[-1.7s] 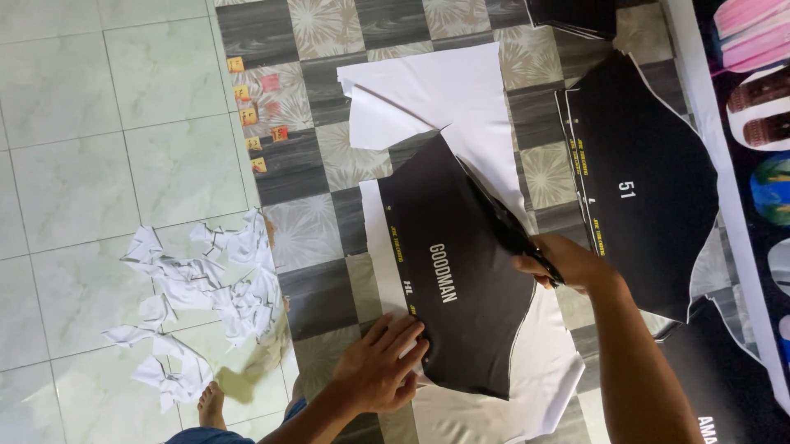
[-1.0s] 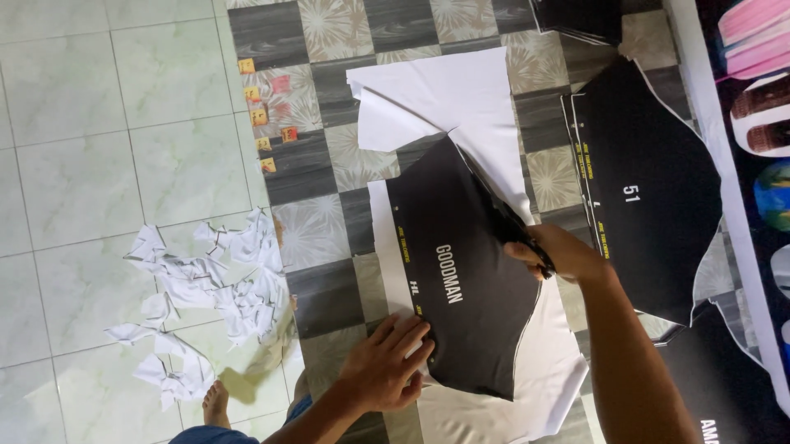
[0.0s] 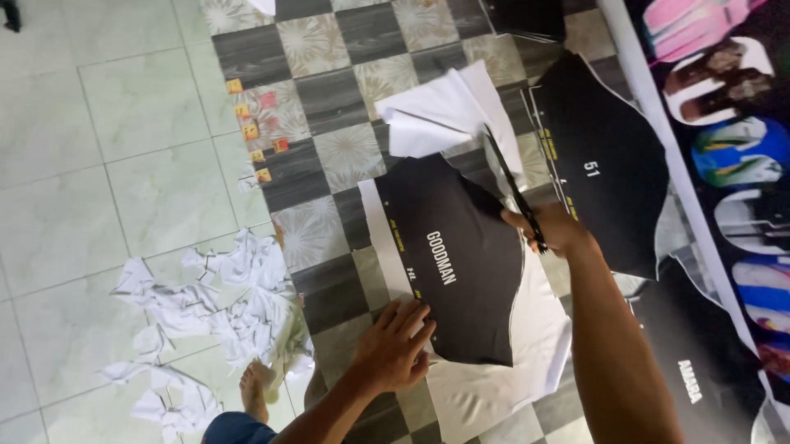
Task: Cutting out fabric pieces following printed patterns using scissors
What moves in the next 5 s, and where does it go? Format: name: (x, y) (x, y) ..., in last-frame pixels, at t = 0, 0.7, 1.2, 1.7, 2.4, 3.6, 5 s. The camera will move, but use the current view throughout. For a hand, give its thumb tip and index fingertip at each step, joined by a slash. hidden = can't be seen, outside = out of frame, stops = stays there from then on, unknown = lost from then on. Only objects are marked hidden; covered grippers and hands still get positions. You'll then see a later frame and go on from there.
large black scissors: (520, 201) (495, 362) outside outside (460, 443) (449, 406) (437, 354)
large white fabric offcut: (447, 111) (438, 329) outside hidden hidden hidden hidden
narrow white fabric strip: (384, 247) (389, 253) (388, 259) (391, 264) (390, 269) (390, 262) (393, 257)
left hand: (425, 352)/(433, 323) (423, 362)/(432, 343) (421, 366)/(419, 363) (420, 370)/(419, 367) (419, 374)/(417, 369) (420, 368)/(417, 362) (420, 367)/(421, 356)

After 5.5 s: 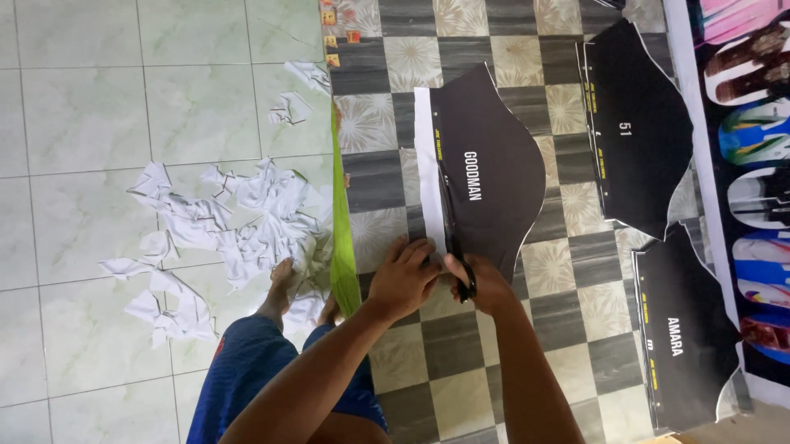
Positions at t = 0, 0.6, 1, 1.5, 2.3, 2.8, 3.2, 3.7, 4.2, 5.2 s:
large black scissors: (453, 242) (448, 218) (448, 209) (448, 189) (440, 154) (457, 254) (474, 370) (487, 356) hidden hidden
black GOODMAN sleeve piece: (486, 175) (486, 175) (486, 175) (486, 175) (486, 175) (486, 175) (479, 181) (453, 172) outside outside
narrow white fabric strip: (428, 176) (428, 177) (428, 178) (430, 179) (429, 183) (393, 284) stops
left hand: (436, 276)/(439, 268) (435, 273)/(434, 269) (436, 273)/(434, 270) (434, 273)/(434, 270) (429, 278)/(431, 268) (381, 223)/(375, 225) (430, 109)/(431, 99) (405, 88)/(406, 90) outside outside
right hand: (442, 253)/(448, 273) (438, 227)/(444, 247) (438, 216)/(446, 237) (436, 197)/(443, 219) (432, 168)/(441, 189) (454, 269)/(446, 272) (441, 358)/(437, 375) (426, 230)/(434, 237) (446, 80)/(451, 86) outside/(562, 9)

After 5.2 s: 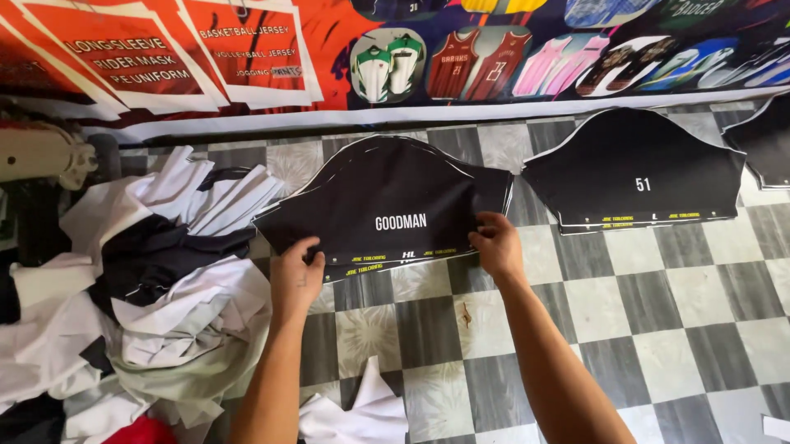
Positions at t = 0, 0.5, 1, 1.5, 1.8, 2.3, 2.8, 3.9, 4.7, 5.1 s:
black GOODMAN sleeve piece: (397, 206) (394, 214) (393, 225) (392, 227) (393, 236) (395, 247) (398, 193) (436, 273) (714, 343) (715, 150)
left hand: (321, 253)/(316, 239) (320, 270)/(320, 262) (319, 289)/(309, 274) (314, 286)/(300, 269) (310, 289)/(289, 275) (285, 218)/(275, 208) (313, 239)/(307, 231) (340, 321)/(340, 312) (571, 289)/(564, 284) (590, 181)/(581, 171)
right hand: (467, 237)/(476, 217) (471, 244)/(480, 228) (465, 255)/(471, 252) (465, 247)/(473, 248) (479, 260)/(485, 260) (503, 195)/(507, 199) (483, 213)/(490, 196) (537, 302)/(534, 277) (754, 302)/(766, 297) (762, 179)/(779, 168)

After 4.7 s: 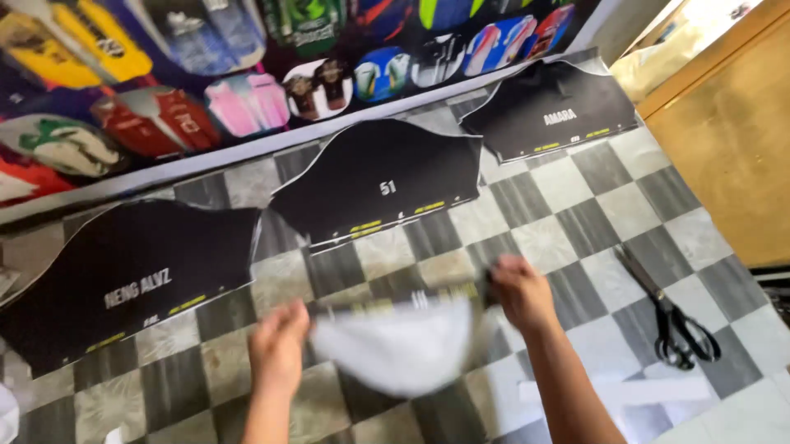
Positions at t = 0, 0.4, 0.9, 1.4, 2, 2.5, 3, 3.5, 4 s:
black GOODMAN sleeve piece: (397, 339) (395, 158) (396, 190) (504, 378) (571, 119) (532, 112) (536, 118) (543, 115) (551, 135)
left hand: (297, 313)/(297, 309) (303, 206)/(295, 198) (327, 238)/(316, 227) (408, 409)/(421, 400) (484, 106)/(476, 101) (475, 153)/(471, 148) (481, 164)/(476, 159) (493, 160)/(487, 154) (504, 181)/(497, 173)
right hand: (494, 280)/(502, 273) (480, 165)/(490, 152) (473, 202)/(483, 190) (599, 371)/(601, 361) (659, 81)/(657, 82) (605, 117)/(607, 111) (609, 126)/(610, 116) (616, 117)/(620, 113) (619, 143)/(618, 139)

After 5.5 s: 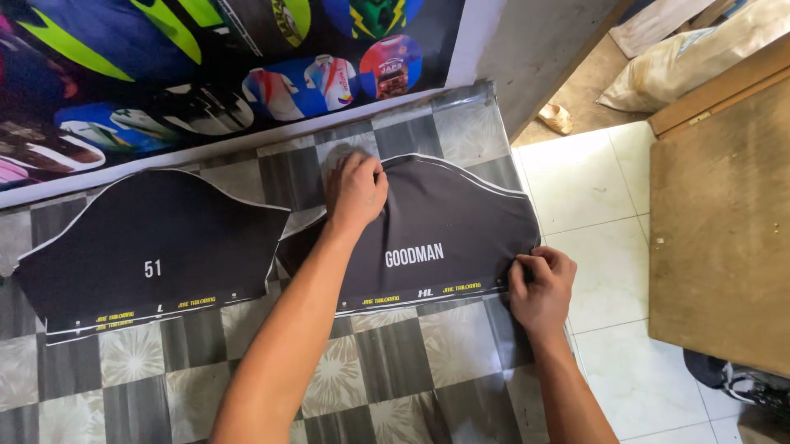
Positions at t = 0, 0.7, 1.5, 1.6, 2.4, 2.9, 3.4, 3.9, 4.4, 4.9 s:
left hand: (382, 176)/(377, 172) (416, 210)/(397, 171) (285, 267)/(280, 256) (284, 267)/(282, 260) (293, 252)/(289, 250) (285, 250)/(285, 253) (303, 258)/(290, 244) (327, 298)/(324, 290) (320, 299)/(323, 301) (333, 300)/(331, 295)
right hand: (519, 261)/(520, 259) (518, 259)/(531, 243) (535, 206)/(533, 210) (537, 205)/(536, 208) (546, 201)/(550, 201) (549, 197)/(553, 196) (547, 200)/(553, 197) (547, 296)/(560, 288) (547, 357)/(556, 344) (544, 352)/(558, 344)

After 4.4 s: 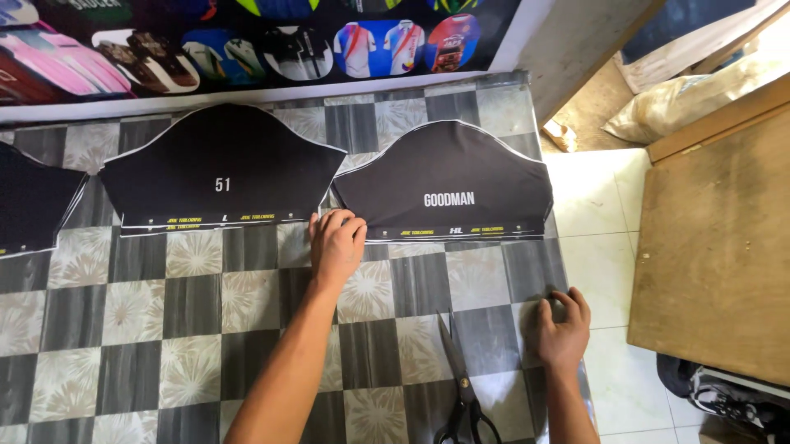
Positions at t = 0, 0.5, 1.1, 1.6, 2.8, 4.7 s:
left hand: (363, 226)/(364, 229) (370, 233)/(368, 228) (363, 236)/(361, 227) (362, 234)/(359, 231) (360, 235)/(357, 228) outside
right hand: (546, 303)/(554, 294) (544, 300)/(556, 294) (543, 256)/(548, 254) (536, 230)/(541, 233) (535, 234)/(539, 236) unknown

